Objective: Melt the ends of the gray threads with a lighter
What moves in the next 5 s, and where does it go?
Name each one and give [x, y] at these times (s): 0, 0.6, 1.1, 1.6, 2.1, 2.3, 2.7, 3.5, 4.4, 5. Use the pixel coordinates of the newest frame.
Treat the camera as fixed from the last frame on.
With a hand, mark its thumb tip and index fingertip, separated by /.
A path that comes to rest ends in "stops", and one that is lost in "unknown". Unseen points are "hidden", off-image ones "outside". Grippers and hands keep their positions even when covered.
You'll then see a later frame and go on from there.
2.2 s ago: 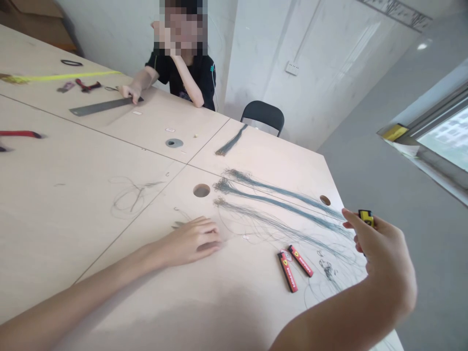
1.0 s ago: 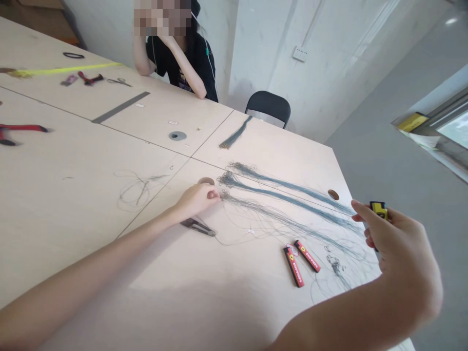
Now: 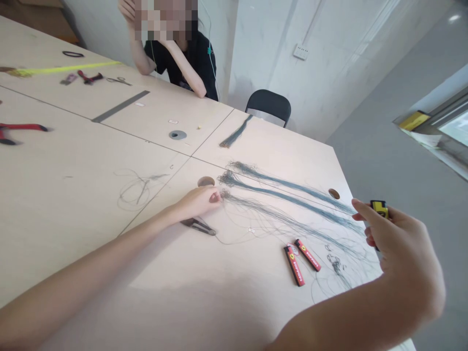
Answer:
yellow lighter: [380, 211] [361, 199] [256, 188] [255, 186] [254, 187] [256, 186] [260, 184] [253, 189] [267, 188] [267, 181]
single gray thread: hidden [223, 197] [230, 194] [230, 195] [230, 196] [232, 195] [233, 191] [227, 190] [233, 197] [231, 185]
left hand: [217, 203]/[214, 205] [220, 199]/[215, 202] [227, 193]/[221, 200] [230, 193]/[222, 201] [226, 194]/[220, 203] [225, 192]/[223, 198] [225, 191]/[223, 197] [222, 182]/[222, 194] [227, 194]/[225, 205] [224, 181]/[220, 194]
right hand: [354, 204]/[357, 220] [334, 194]/[334, 205] [237, 199]/[237, 192] [231, 194]/[235, 198] [235, 197]/[238, 201] [235, 195]/[240, 201] [233, 190]/[239, 197] [228, 198]/[231, 204] [233, 196]/[240, 203] [234, 185]/[243, 197]

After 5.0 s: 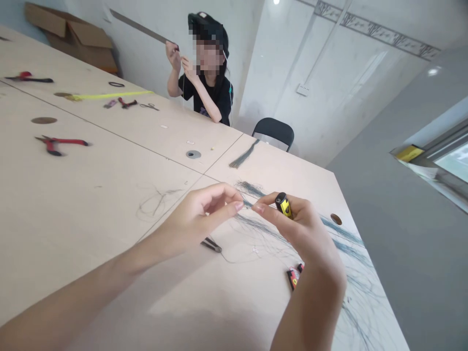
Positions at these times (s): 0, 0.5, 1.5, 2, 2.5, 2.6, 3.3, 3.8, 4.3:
yellow lighter: [284, 206] [289, 200] [212, 214] [213, 218] stops
black thread snips: [211, 245] [211, 245] [211, 245] [211, 245] [204, 239] [204, 240] [294, 198] [289, 207] [280, 215]
single gray thread: [248, 205] [258, 194] hidden hidden [189, 161] [193, 164] [251, 186] [267, 189] [270, 193]
left hand: [244, 201]/[237, 211] [255, 190]/[250, 203] unknown
right hand: [252, 206]/[257, 216] [257, 194]/[259, 206] [215, 221]/[213, 216] [213, 225]/[218, 213] [199, 245]/[206, 237] [198, 251]/[206, 241] [294, 194]/[277, 188] [297, 185]/[265, 209] [284, 193]/[280, 234]

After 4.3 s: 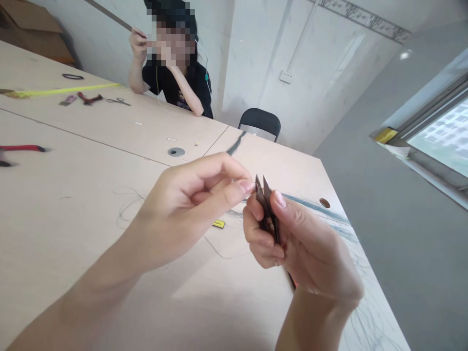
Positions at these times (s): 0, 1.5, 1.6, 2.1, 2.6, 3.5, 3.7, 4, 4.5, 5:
yellow lighter: [219, 224] [219, 224] [219, 224] [199, 221] [259, 194] [268, 202] stops
black thread snips: [267, 209] [196, 260] [196, 268] [198, 271] stops
single gray thread: [255, 187] [193, 146] [192, 146] [196, 154] [226, 170] [250, 195] stops
left hand: [249, 181]/[249, 200] [181, 142]/[185, 151] [182, 143]/[186, 154] [197, 149]/[191, 168] [222, 162]/[215, 184] [247, 187]/[239, 208] stops
right hand: [269, 186]/[269, 229] [191, 260]/[196, 256] [191, 273]/[194, 266] [205, 226]/[200, 218] [266, 166]/[246, 184] [266, 179]/[269, 218] [265, 180]/[265, 220] [267, 179]/[264, 219] stops

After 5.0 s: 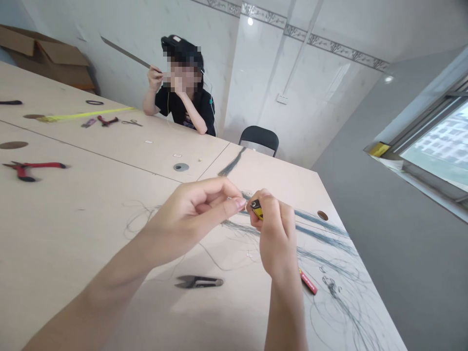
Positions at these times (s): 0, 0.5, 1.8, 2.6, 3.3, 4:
yellow lighter: [257, 209] [279, 204] [281, 203] [273, 204] [286, 199] [353, 234]
single gray thread: [246, 205] [247, 201] [246, 204] [240, 203] [242, 192] [274, 225]
left hand: [243, 197]/[237, 216] [242, 197]/[235, 214] [243, 200]/[234, 215] [238, 194]/[234, 209] [218, 177]/[219, 188] [207, 220]/[202, 227]
right hand: [260, 189]/[260, 224] [248, 198]/[249, 211] [251, 196]/[251, 210] [243, 197]/[243, 202] [260, 194]/[265, 203] [335, 232]/[338, 238]

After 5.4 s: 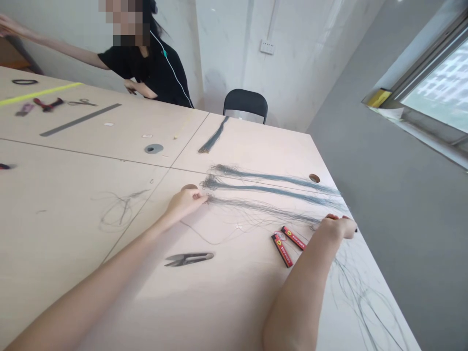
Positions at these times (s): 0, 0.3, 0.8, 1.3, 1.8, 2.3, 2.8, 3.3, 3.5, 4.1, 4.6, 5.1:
yellow lighter: [354, 229] [358, 227] [347, 220] [344, 217] [335, 213] [335, 212] [333, 211] [333, 211] [333, 211] [333, 211] [333, 211] [302, 174]
single gray thread: hidden hidden hidden [245, 214] [206, 240] [206, 241] [207, 241] [207, 243] [208, 243] [208, 243] [208, 244] [208, 238]
left hand: [207, 197]/[199, 204] [209, 206]/[202, 212] [231, 213]/[235, 214] [239, 212]/[243, 215] [164, 215]/[162, 218] [161, 216]/[161, 218] [162, 219]/[158, 224] [167, 216]/[164, 219] [167, 216]/[165, 218] [167, 216]/[166, 218] [165, 217]/[164, 220] [167, 215]/[166, 215]
right hand: [351, 199]/[343, 201] [354, 222]/[361, 222] [347, 215]/[358, 219] [346, 214]/[356, 217] [342, 210]/[352, 216] [342, 209]/[350, 215] [340, 209]/[349, 214] [340, 207]/[348, 214] [341, 206]/[346, 213] [339, 206]/[346, 213] [339, 206]/[345, 212] [292, 164]/[299, 167]

